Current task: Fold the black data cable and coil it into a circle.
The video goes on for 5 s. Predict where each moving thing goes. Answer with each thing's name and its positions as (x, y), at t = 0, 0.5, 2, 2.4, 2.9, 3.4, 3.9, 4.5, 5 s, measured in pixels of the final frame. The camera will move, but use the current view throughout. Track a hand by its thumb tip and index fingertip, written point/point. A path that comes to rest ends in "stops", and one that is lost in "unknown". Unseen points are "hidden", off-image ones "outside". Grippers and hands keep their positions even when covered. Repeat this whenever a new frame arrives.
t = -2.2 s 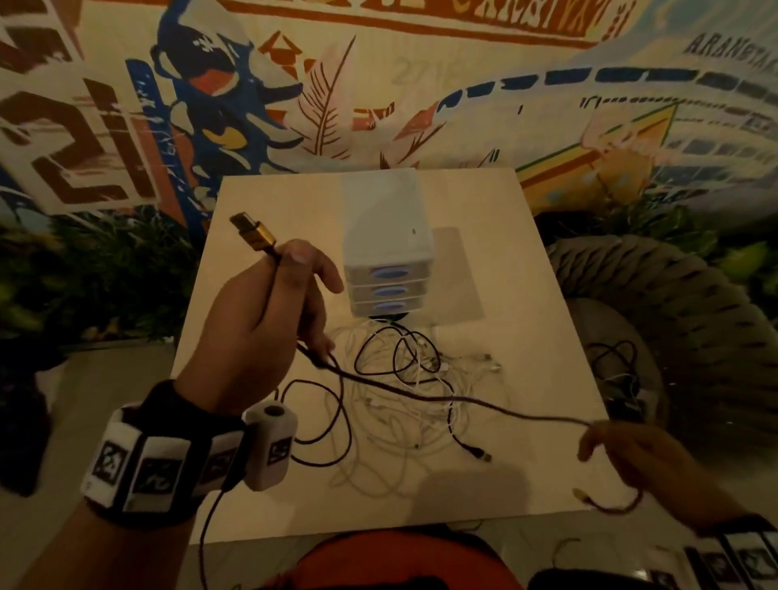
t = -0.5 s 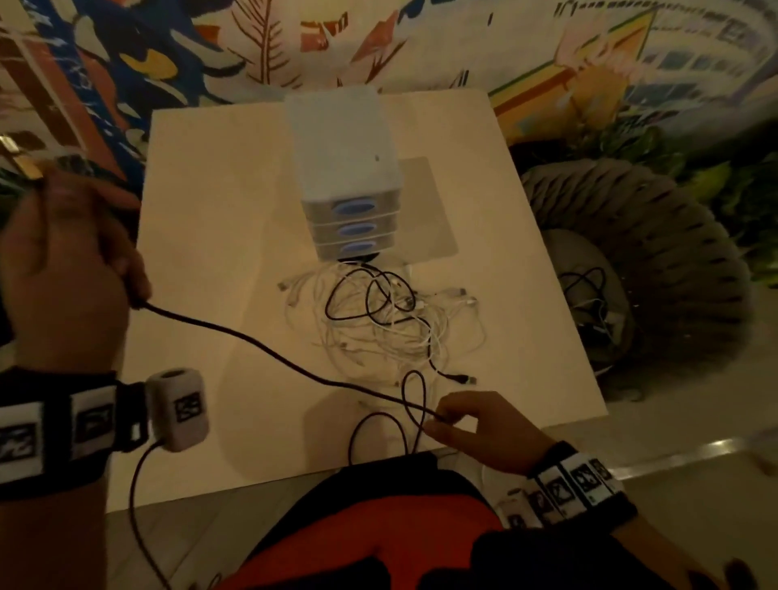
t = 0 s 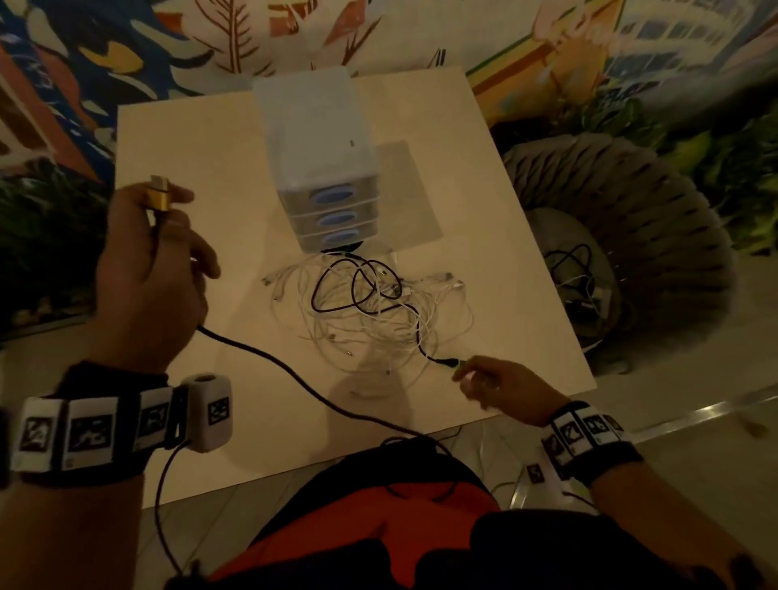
black cable with gold plug: (304, 387) (392, 374) (423, 385) (399, 366) (383, 374) (366, 360) (372, 357) (363, 375) (362, 375)
black cable with green plug: (365, 290) (379, 285) (362, 278) (366, 270) (366, 266) (373, 259) (377, 255) (374, 260) (376, 267)
left hand: (171, 208)/(187, 200) (351, 292)/(325, 323) (412, 356)/(402, 367) (390, 292)/(400, 279) (395, 297)/(400, 292) (356, 265)/(360, 270) (357, 262)/(367, 245) (365, 297)/(361, 275) (354, 297)/(354, 299)
right hand: (456, 392)/(457, 382) (437, 349)/(434, 345) (402, 323)/(408, 337) (420, 313)/(400, 305) (406, 279)/(405, 304) (426, 298)/(435, 303) (403, 255)/(400, 276) (428, 270)/(422, 289) (437, 292)/(430, 309)

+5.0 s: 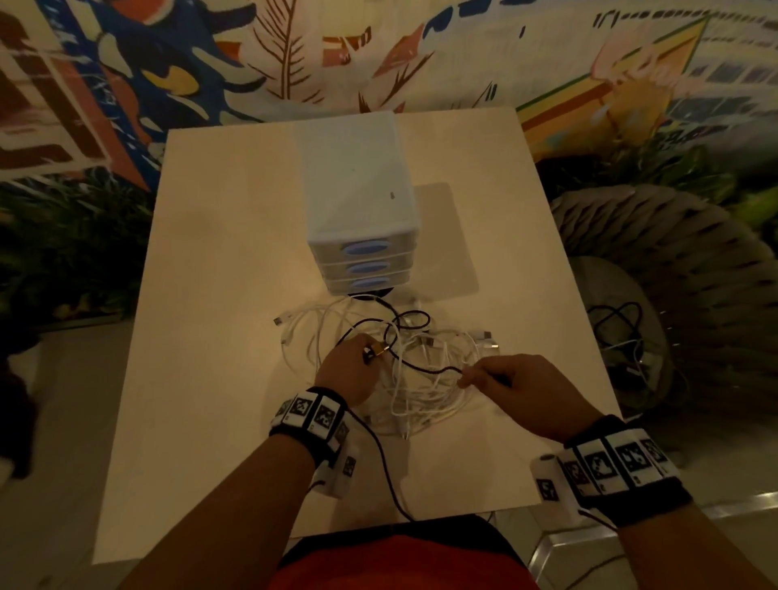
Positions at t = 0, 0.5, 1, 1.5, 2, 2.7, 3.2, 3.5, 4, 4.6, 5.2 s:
black cable with gold plug: (377, 442) (377, 440) (359, 444) (341, 436) (390, 414) (359, 435) (379, 439) (353, 453) (231, 476) (236, 471) (263, 481)
black cable with green plug: (404, 328) (406, 320) (413, 261) (420, 255) (416, 271) (420, 268) (371, 311) (333, 392) (312, 362) (327, 264) (274, 143)
left hand: (378, 352)/(377, 353) (386, 346)/(383, 359) (358, 344)/(359, 354) (320, 321)/(338, 325) (411, 288)/(420, 269) (339, 319)/(353, 329) (357, 279)/(391, 312) (298, 260)/(326, 296) (104, 247)/(153, 292) (159, 243)/(199, 271) (301, 294)/(294, 260)
right hand: (470, 369)/(461, 386) (451, 369)/(440, 375) (485, 325)/(482, 325) (570, 264)/(554, 276) (423, 292)/(408, 280) (547, 257)/(539, 252) (372, 288)/(365, 281) (333, 379)/(327, 327) (375, 337)/(414, 352) (372, 300)/(384, 300) (318, 225)/(312, 196)

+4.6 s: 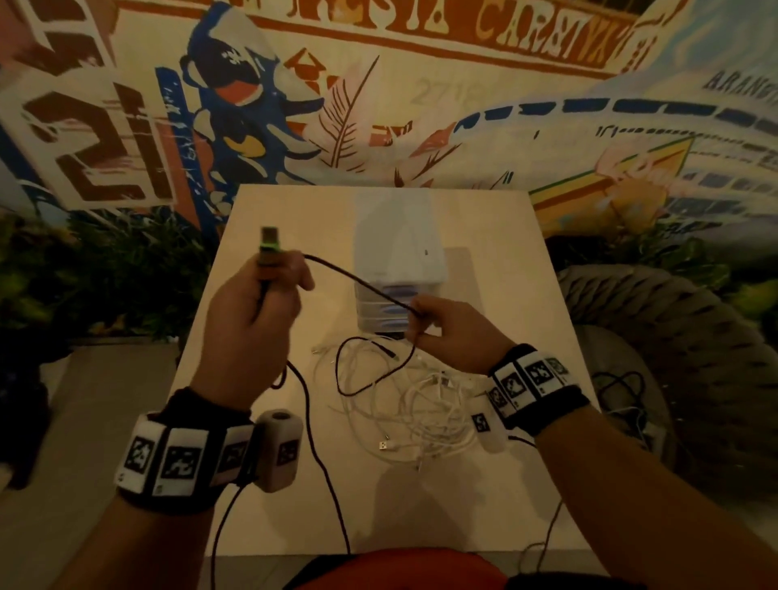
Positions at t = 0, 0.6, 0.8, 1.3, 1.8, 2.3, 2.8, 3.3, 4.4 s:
black cable with gold plug: (310, 435) (321, 454) (327, 456) (340, 462) (320, 483) (371, 505) (355, 472) (385, 508) (415, 507)
black cable with green plug: (383, 296) (366, 209) (384, 208) (407, 310) (457, 424) (463, 478) (422, 442) (402, 517) (416, 521)
left hand: (285, 265)/(305, 287) (366, 314)/(363, 289) (358, 305)/(367, 302) (369, 315)/(386, 319) (336, 304)/(343, 331) (429, 355)/(429, 394) (333, 288)/(362, 317) (447, 358)/(432, 367) (386, 366)/(393, 377)
right hand: (407, 331)/(417, 332) (388, 265)/(386, 245) (383, 284)/(387, 256) (410, 370)/(399, 388) outside (464, 441)/(449, 389) (466, 481)/(454, 497) (477, 425)/(481, 346) (382, 409)/(390, 448)

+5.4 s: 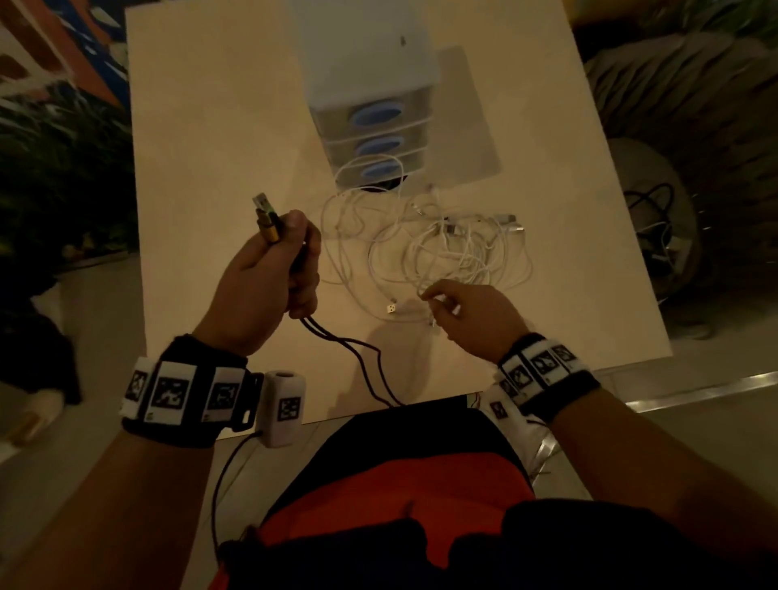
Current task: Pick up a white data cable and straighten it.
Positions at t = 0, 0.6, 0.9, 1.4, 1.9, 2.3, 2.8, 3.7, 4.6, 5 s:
black cable with gold plug: (357, 355) (347, 358) (356, 357) (356, 340) (361, 329) (350, 330) (357, 374) (371, 333) (370, 334) (360, 334)
black cable with green plug: (378, 355) (361, 359) (366, 363) (366, 351) (368, 341) (362, 346) (374, 373) (373, 356) (372, 354) (363, 348)
white data cable: (419, 268) (412, 260) (425, 234) (446, 223) (426, 244) (420, 243) (439, 257) (445, 233) (443, 219) (437, 215)
left hand: (298, 215)/(315, 254) (313, 235)/(330, 269) (368, 241)/(383, 233) (354, 222)/(375, 235) (339, 204)/(360, 215) (310, 204)/(337, 216) (402, 293)/(425, 302) (405, 237)/(414, 250) (413, 244)/(406, 259) (392, 216)/(376, 236)
right hand: (433, 302)/(425, 302) (410, 283)/(421, 285) (423, 256)/(425, 261) (472, 240)/(468, 247) (455, 293)/(443, 270) (463, 258)/(447, 281) (421, 276)/(423, 285) (445, 259)/(433, 261) (432, 246)/(426, 261) (455, 216)/(468, 191)

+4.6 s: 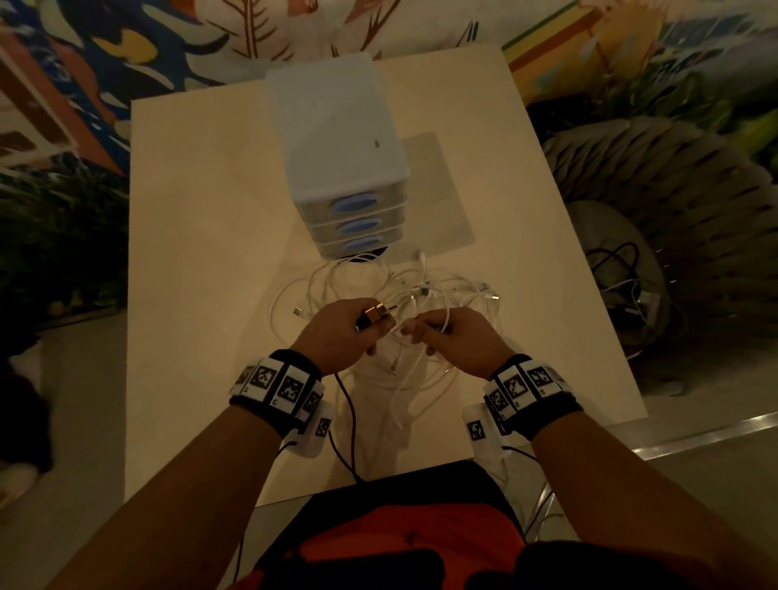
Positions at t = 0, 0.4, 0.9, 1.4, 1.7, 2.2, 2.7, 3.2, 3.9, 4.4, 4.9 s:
black cable with gold plug: (350, 408) (340, 410) (319, 418) (328, 432) (309, 428) (335, 417) (341, 413) (314, 409) (327, 436) (335, 441) (298, 426)
black cable with green plug: (353, 428) (342, 425) (328, 424) (334, 436) (318, 427) (340, 425) (348, 417) (323, 408) (334, 436) (344, 437) (307, 426)
white data cable: (413, 307) (407, 307) (386, 300) (373, 277) (398, 216) (501, 145) (434, 267) (449, 250) (459, 253) (456, 259) (416, 211)
left hand: (391, 318)/(384, 332) (370, 295)/(355, 314) (316, 273)/(311, 299) (347, 296)/(332, 308) (316, 280)/(324, 257) (380, 306)/(373, 319) (363, 266)/(379, 296) (294, 240)/(316, 244) (387, 319)/(368, 337) (404, 311)/(390, 336) (286, 263)/(273, 314)
right hand: (409, 320)/(404, 333) (427, 295)/(439, 273) (422, 294)/(421, 303) (362, 324)/(360, 318) (407, 236)/(399, 277) (471, 142)/(432, 197) (386, 289)/(378, 259) (435, 240)/(422, 259) (429, 248)/(413, 281) (415, 264)/(394, 288) (523, 277)/(513, 292)

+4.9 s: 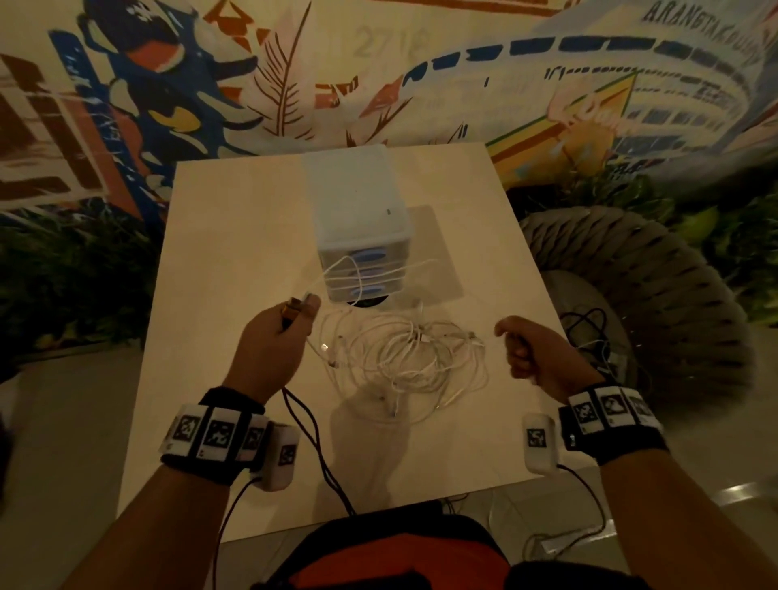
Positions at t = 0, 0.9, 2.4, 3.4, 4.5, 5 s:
black cable with gold plug: (311, 438) (335, 451) (340, 437) (338, 424) (327, 429) (319, 428)
black cable with green plug: (319, 438) (341, 449) (347, 433) (343, 424) (330, 437) (324, 441)
white data cable: (419, 264) (424, 332) (419, 312) (425, 399) (393, 458) (466, 410)
left hand: (315, 297)/(298, 339) (404, 349)/(375, 370) (373, 311)/(375, 338) (306, 269)/(317, 324) (287, 265)/(277, 311) (287, 265)/(280, 303)
right hand: (504, 324)/(496, 335) (417, 339)/(425, 336) (466, 309)/(460, 334) (543, 433)/(541, 443) (561, 468)/(543, 467) (699, 396)/(684, 387)

